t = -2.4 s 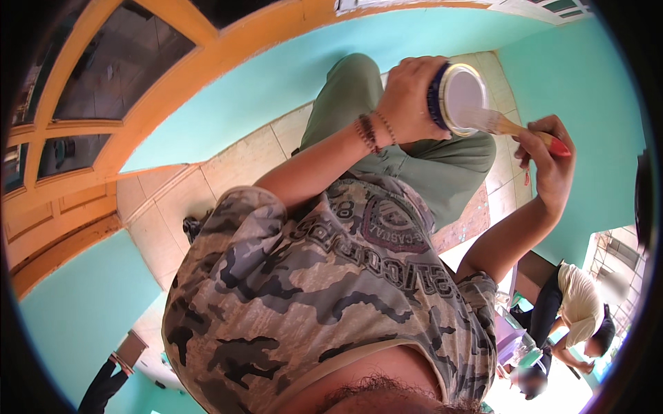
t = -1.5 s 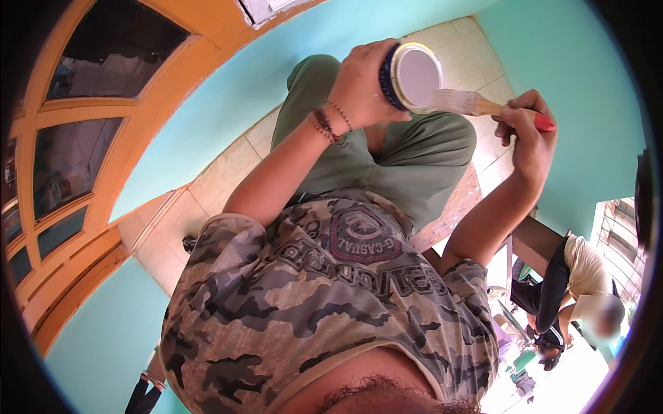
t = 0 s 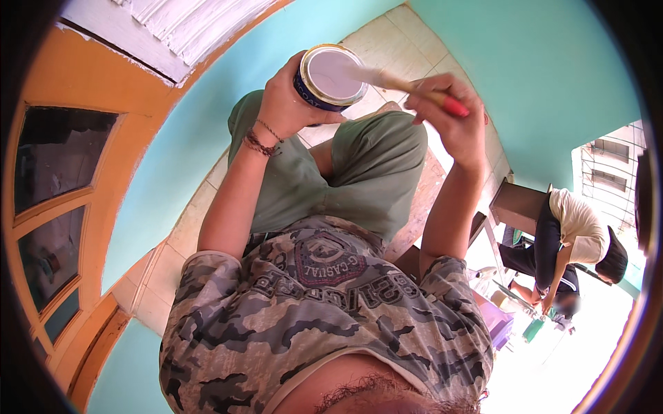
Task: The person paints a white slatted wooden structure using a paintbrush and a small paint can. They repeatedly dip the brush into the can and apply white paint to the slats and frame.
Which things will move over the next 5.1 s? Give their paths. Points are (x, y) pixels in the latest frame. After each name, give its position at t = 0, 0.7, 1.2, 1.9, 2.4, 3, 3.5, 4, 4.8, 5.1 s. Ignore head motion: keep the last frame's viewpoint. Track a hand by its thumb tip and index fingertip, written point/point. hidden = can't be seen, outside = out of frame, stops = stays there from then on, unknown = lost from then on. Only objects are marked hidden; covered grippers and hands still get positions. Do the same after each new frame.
small blue paint can: (330, 79) (295, 68) (296, 76) (322, 101) (337, 99) (345, 99) (341, 96) (339, 99) (340, 107) (323, 93)
paintbrush with red-tipped wooden handle: (402, 86) (388, 54) outside outside outside outside outside outside (352, 4) (384, 11)
left hand: (342, 117)/(318, 54) (314, 107)/(290, 51) (314, 105)/(291, 60) (308, 117)/(304, 97) (317, 119)/(312, 91) (328, 109)/(320, 84) (328, 109)/(319, 87) (327, 116)/(309, 84) (323, 120)/(310, 87) (335, 118)/(314, 77)
right hand: (415, 98)/(418, 89) (412, 63)/(402, 55) (360, 7)/outside (329, 1)/outside (342, 3)/outside (347, 7)/outside (336, 10)/outside (340, 9)/outside (350, 17)/(360, 7) (401, 32)/(392, 22)

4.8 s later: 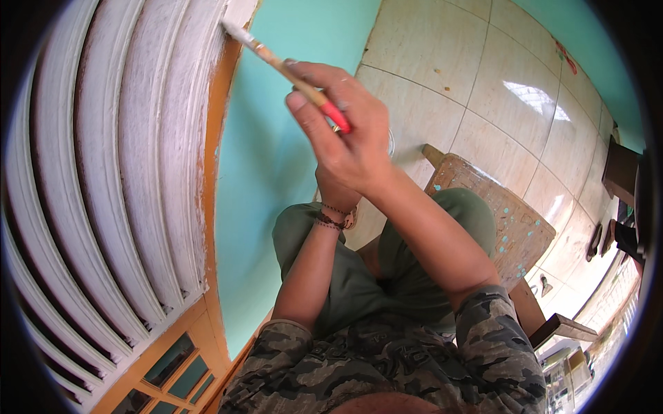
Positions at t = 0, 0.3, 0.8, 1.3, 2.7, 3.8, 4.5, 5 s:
small blue paint can: (391, 143) (360, 143) (358, 141) (357, 141) hidden (370, 140) (391, 139) (382, 137)
paintbrush with red-tipped wooden handle: (284, 70) (343, 28) (343, 46) (346, 30) (298, 60) (265, 105) (286, 76) (269, 82)
left hand: (377, 168)/(346, 134) (387, 167)/(341, 128) (383, 165)/(338, 125) (383, 164)/(335, 126) (377, 155)/(344, 128) (376, 172)/(359, 144) (377, 157)/(349, 130) (374, 165)/(355, 136)
right hand: (296, 94)/(300, 61) (390, 50)/(370, 32) (375, 51)/(369, 48) (394, 36)/(373, 27) (295, 92)/(288, 68) (278, 130)/(266, 109) (292, 102)/(286, 81) (278, 112)/(269, 90)

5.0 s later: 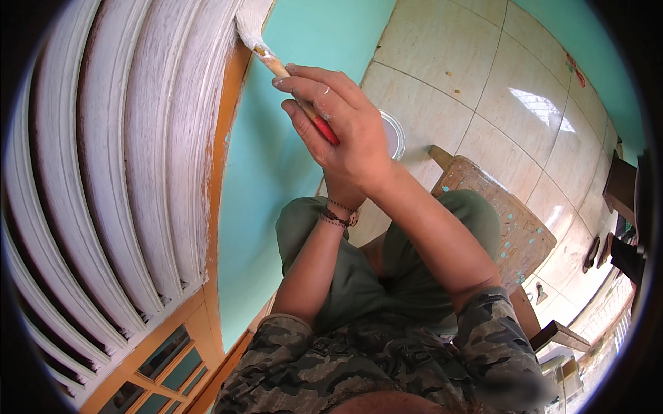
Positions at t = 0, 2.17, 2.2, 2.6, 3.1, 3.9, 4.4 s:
small blue paint can: (391, 136) (381, 136) (386, 134) (391, 134) hidden hidden (406, 137)
paintbrush with red-tipped wooden handle: (281, 73) (276, 120) (286, 117) (282, 98) (316, 80) (303, 94) (289, 98)
left hand: (381, 163)/(364, 133) (398, 169)/(364, 135) (398, 169)/(364, 134) (398, 160)/(364, 124) (391, 153)/(357, 121) (392, 155)/(365, 125) (387, 151)/(365, 127)
right hand: (289, 106)/(281, 82) (290, 149)/(278, 133) (295, 145)/(286, 129) (292, 126)/(285, 108) (323, 113)/(318, 93) (315, 120)/(312, 100) (301, 128)/(297, 109)

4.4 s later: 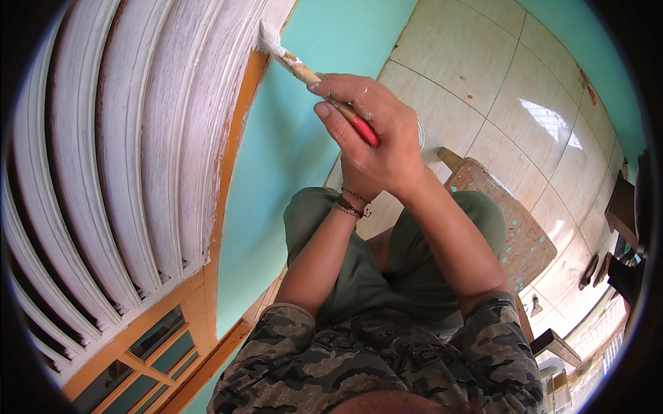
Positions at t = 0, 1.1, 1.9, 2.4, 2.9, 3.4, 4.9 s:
small blue paint can: (420, 132) (410, 129) (398, 136) (394, 135) (396, 139) (401, 176) (412, 201)
paintbrush with red-tipped wooden handle: (312, 81) (316, 118) (283, 149) (287, 146) (445, 154) (419, 193) (447, 213)
left hand: (400, 145)/(380, 120) (409, 156)/(385, 122) (413, 166)/(382, 125) (413, 167)/(376, 122) (409, 157)/(367, 118) (407, 192)/(376, 150) (410, 216)/(392, 175)
right hand: (322, 111)/(319, 92) (323, 144)/(313, 128) (306, 163)/(291, 151) (308, 159)/(296, 145) (454, 141)/(449, 140) (414, 185)/(429, 184) (453, 215)/(452, 207)

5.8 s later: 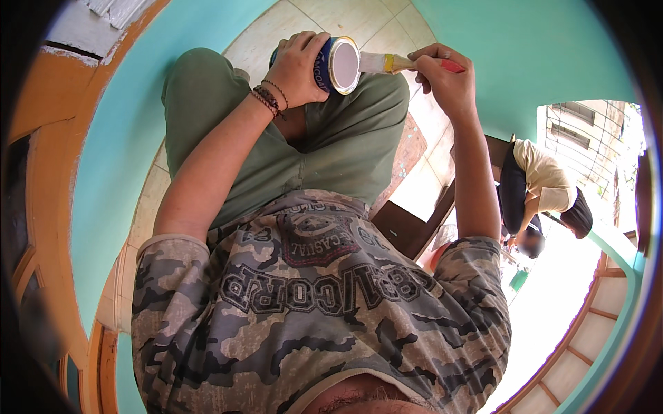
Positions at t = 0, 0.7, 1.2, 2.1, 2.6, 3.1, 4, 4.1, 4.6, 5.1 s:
small blue paint can: (337, 65) (337, 62) (330, 61) (330, 59) (332, 62) (329, 67) (312, 62) (313, 62) (323, 62) (328, 62)
paintbrush with red-tipped wooden handle: (405, 64) (397, 59) (392, 70) (404, 70) (412, 72) (381, 77) (336, 64) (333, 63) (344, 60) (350, 58)
left hand: (324, 86)/(329, 36) (326, 83)/(328, 34) (325, 88)/(324, 33) (323, 87)/(321, 33) (324, 87)/(326, 33) (319, 88)/(330, 36) (308, 82)/(318, 31) (309, 82)/(320, 32) (320, 83)/(330, 35) (322, 84)/(335, 33)
right hand: (415, 59)/(407, 57) (414, 60)/(406, 55) (412, 69)/(404, 66) (416, 73)/(409, 67) (427, 73)/(420, 67) (391, 88)/(388, 77) (340, 69)/(329, 64) (340, 69)/(329, 64) (352, 65)/(343, 59) (355, 64)/(350, 58)

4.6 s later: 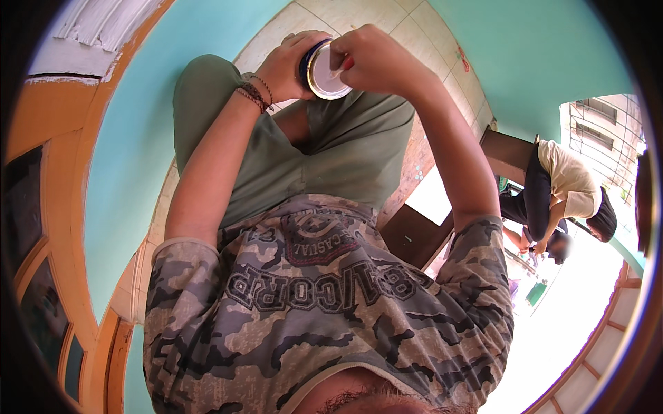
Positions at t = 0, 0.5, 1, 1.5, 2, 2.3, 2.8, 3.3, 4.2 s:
small blue paint can: (324, 69) (330, 68) (335, 70) (337, 66) (337, 64) (337, 63) (336, 63) (333, 60) (305, 35)
paintbrush with red-tipped wooden handle: (343, 66) (350, 64) (342, 58) (355, 52) (360, 53) (363, 48) (369, 58) (388, 55) (380, 15)
left hand: (323, 91)/(330, 40) (327, 92)/(334, 38) (324, 88)/(336, 37) (325, 88)/(336, 36) (322, 87)/(334, 35) (323, 87)/(334, 35) (323, 87)/(333, 34) (322, 87)/(327, 32) (309, 71)/(292, 15)
right hand: (352, 71)/(343, 66) (354, 70)/(349, 64) (347, 64)/(343, 57) (360, 59)/(357, 53) (372, 47)/(367, 42) (367, 40)/(370, 39) (385, 63)/(376, 56) (411, 65)/(401, 57) (414, 21)/(399, 16)

